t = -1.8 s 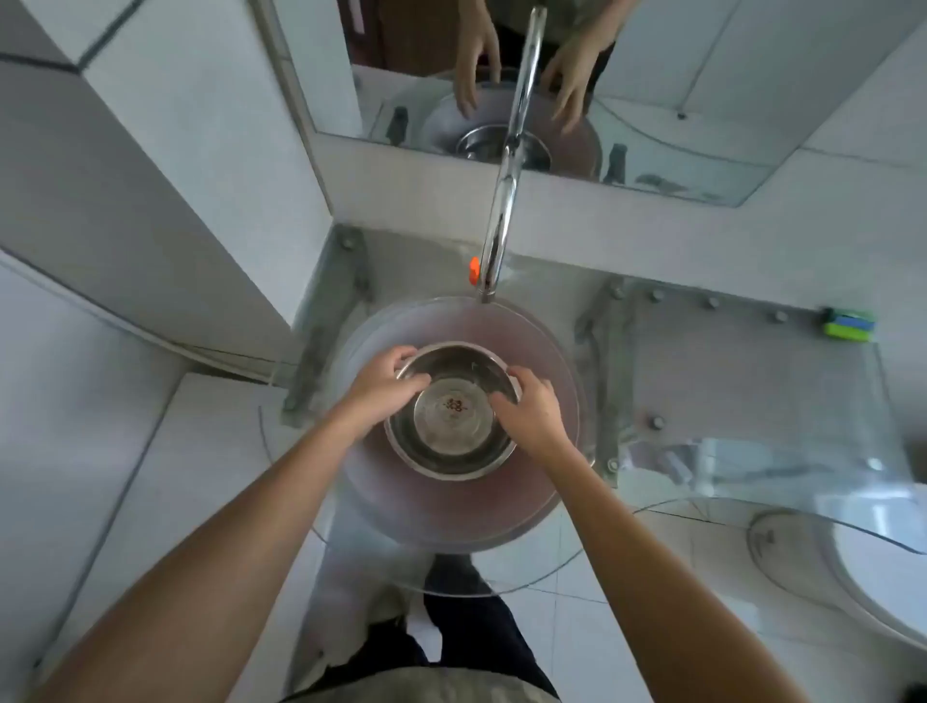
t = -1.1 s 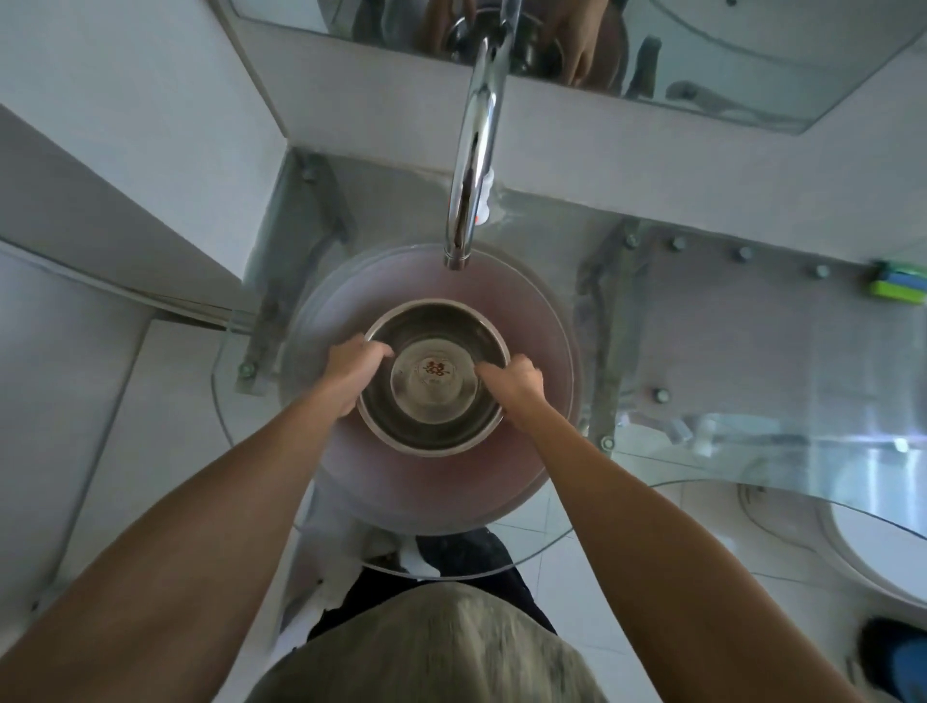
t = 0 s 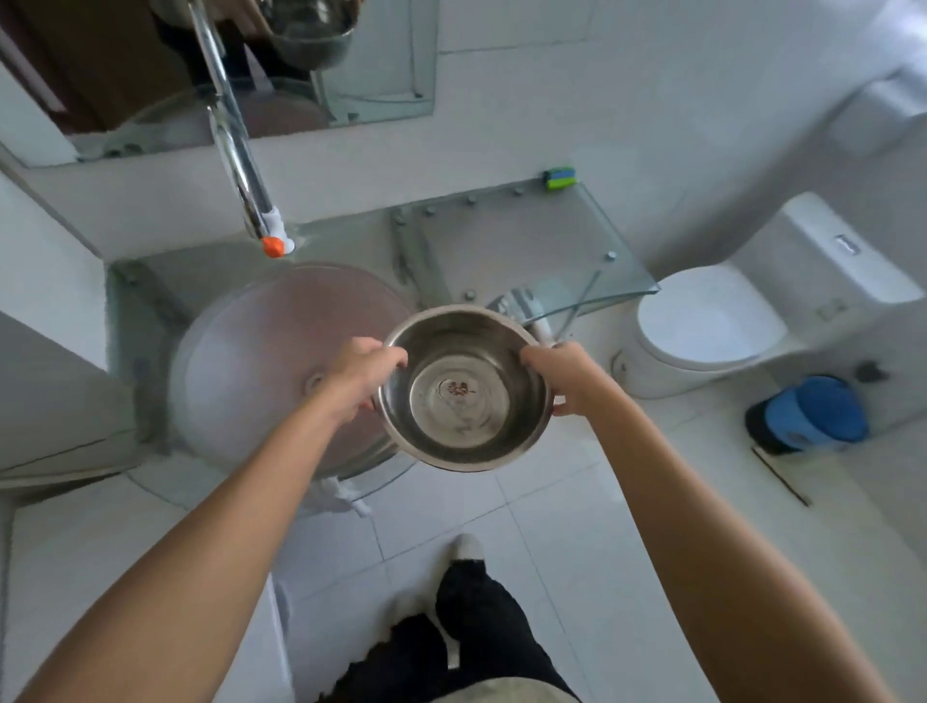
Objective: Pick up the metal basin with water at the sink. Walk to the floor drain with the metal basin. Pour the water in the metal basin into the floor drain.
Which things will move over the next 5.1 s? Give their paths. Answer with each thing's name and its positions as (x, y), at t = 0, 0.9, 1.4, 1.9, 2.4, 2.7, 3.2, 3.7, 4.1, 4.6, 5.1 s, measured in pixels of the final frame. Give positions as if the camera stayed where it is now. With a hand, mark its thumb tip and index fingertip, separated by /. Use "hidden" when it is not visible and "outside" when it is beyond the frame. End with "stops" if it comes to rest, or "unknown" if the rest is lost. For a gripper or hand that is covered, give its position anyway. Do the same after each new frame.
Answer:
stainless steel basin: (463, 388) (727, 428) (732, 367) (706, 357) (632, 392) (594, 399) (559, 393) (541, 388) stops
left hand: (404, 362)/(398, 367) (678, 391)/(671, 403) (686, 344)/(679, 352) (667, 353)/(658, 350) (595, 395)/(591, 394) (561, 402)/(562, 401) (530, 392)/(531, 395) (515, 385)/(514, 389) stops
right hand: (523, 365)/(524, 365) (785, 408)/(771, 430) (777, 343)/(778, 362) (736, 328)/(729, 345) (651, 363)/(651, 376) (609, 375)/(613, 382) (578, 379)/(580, 379) (558, 375)/(559, 376) stops

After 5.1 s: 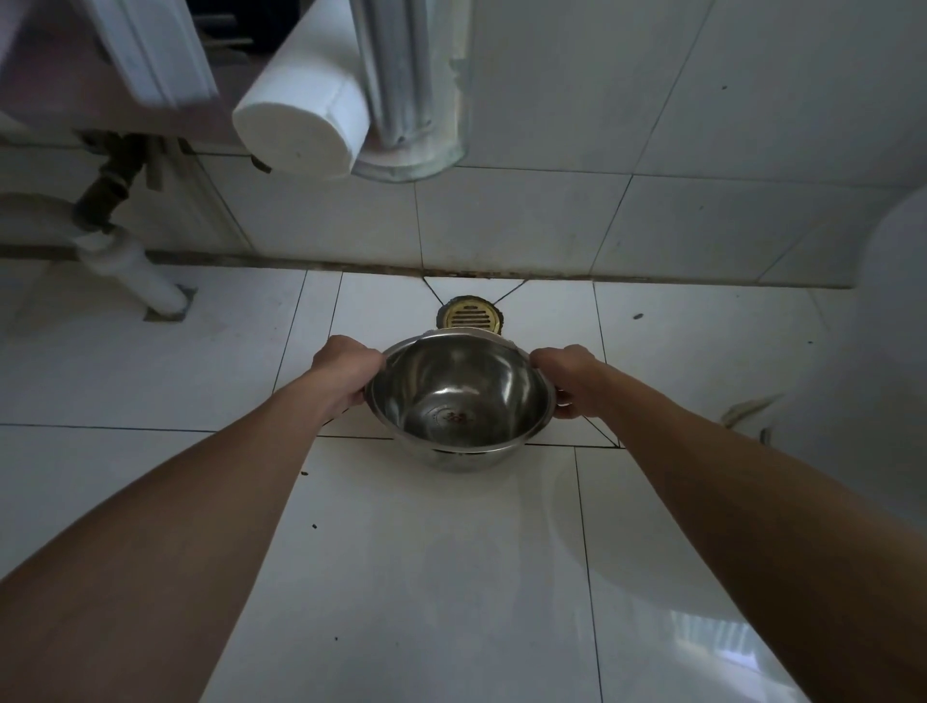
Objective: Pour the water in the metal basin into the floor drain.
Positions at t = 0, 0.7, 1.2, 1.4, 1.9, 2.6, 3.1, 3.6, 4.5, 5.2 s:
stainless steel basin: (459, 399) (462, 398) (461, 397) (460, 397) (459, 393) (459, 372) (457, 363) (456, 355) (460, 320) (476, 250)
left hand: (377, 374)/(380, 373) (374, 368)/(381, 369) (376, 366)/(380, 366) (374, 366)/(378, 362) (369, 361)/(374, 355) (369, 329)/(369, 322) (370, 309)/(363, 302) (370, 294)/(362, 287) (375, 315)/(389, 305) (413, 262)/(419, 248)
right hand: (529, 372)/(529, 380) (550, 374)/(542, 380) (551, 377)/(543, 381) (551, 378)/(541, 379) (550, 373)/(544, 374) (553, 353)/(553, 354) (553, 353)/(556, 350) (549, 357)/(545, 350) (556, 320)/(542, 320) (542, 284)/(554, 253)

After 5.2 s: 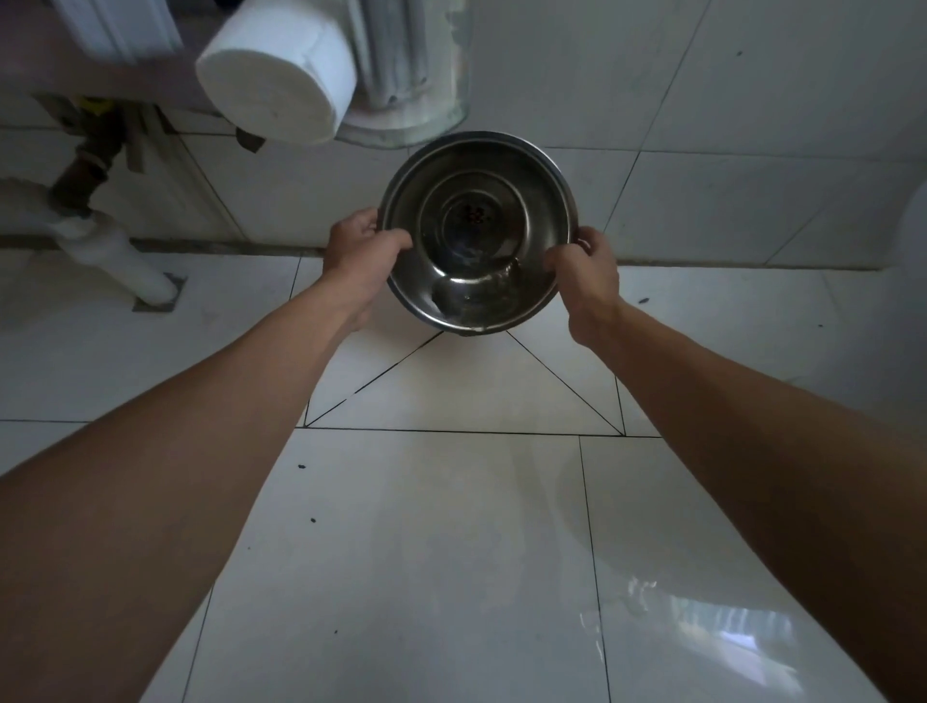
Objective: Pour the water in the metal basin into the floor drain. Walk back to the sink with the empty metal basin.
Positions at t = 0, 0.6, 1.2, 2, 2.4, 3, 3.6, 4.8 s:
stainless steel basin: (477, 232) (487, 199) (497, 178) (494, 164) (495, 168) (484, 276) (490, 394) hidden
left hand: (410, 245)/(416, 230) (419, 218)/(399, 185) (422, 209)/(400, 173) (411, 219)/(391, 183) (412, 217)/(389, 183) (386, 272)/(393, 227) (333, 378)/(357, 336) unknown
right hand: (545, 267)/(558, 234) (558, 257)/(578, 210) (569, 250)/(593, 205) (572, 242)/(598, 198) (575, 247)/(599, 202) (590, 272)/(578, 268) (659, 338)/(638, 353) unknown

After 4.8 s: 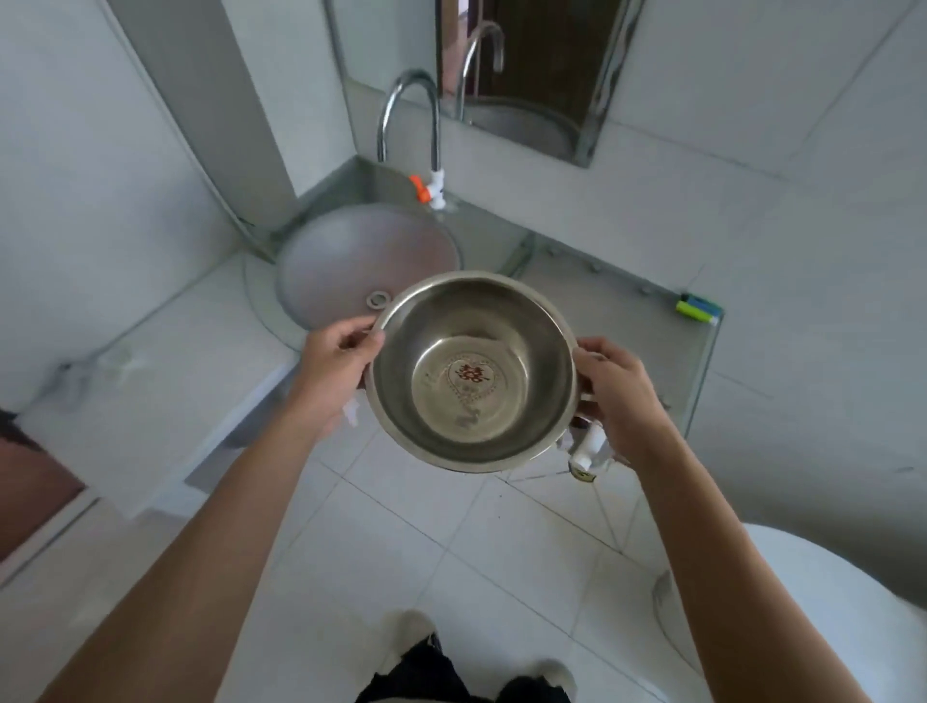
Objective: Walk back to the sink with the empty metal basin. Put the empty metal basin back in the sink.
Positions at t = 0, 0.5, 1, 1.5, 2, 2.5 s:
stainless steel basin: (472, 373) (360, 286) (355, 260) (368, 267) (372, 276) (374, 276)
left hand: (379, 330)/(391, 319) (276, 254)/(290, 245) (297, 233)/(306, 231) (327, 249)/(336, 247) (335, 267)/(338, 257) (338, 264)/(344, 259)
right hand: (572, 355)/(561, 353) (443, 273)/(432, 271) (414, 270)/(412, 264) (409, 280)/(415, 283) (409, 289)/(408, 287) (407, 285)/(406, 277)

